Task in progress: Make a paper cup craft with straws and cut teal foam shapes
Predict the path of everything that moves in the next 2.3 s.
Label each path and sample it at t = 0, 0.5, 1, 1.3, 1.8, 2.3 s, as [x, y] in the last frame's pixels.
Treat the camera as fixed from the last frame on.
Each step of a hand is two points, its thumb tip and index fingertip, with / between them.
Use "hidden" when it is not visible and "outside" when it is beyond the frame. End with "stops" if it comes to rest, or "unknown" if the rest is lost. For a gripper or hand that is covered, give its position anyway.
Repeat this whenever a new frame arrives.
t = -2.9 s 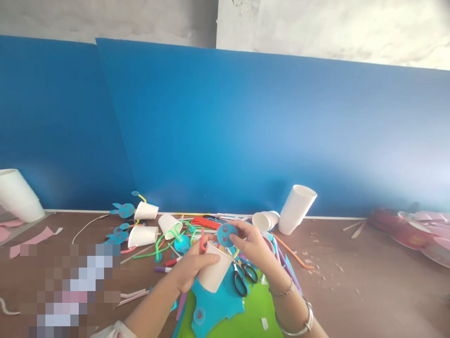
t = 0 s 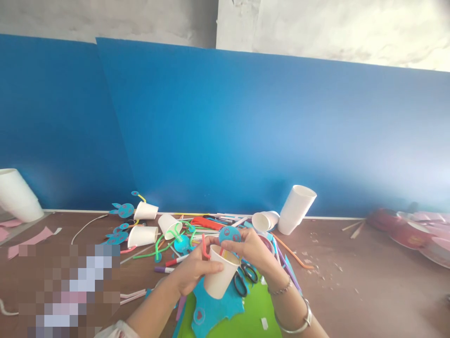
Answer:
white paper cup with straws: [220, 273] [218, 256] [215, 259] [212, 258] [202, 260] [198, 283]
round teal foam face: [230, 237] [217, 223] [205, 228] [200, 230] [196, 228] [198, 243]
left hand: [226, 268]/[222, 245] [218, 244]/[211, 231] [207, 231]/[203, 227] [207, 231]/[206, 233] [203, 231]/[201, 235] [204, 250]/[202, 249]
right hand: [221, 243]/[222, 248] [225, 233]/[224, 220] unknown

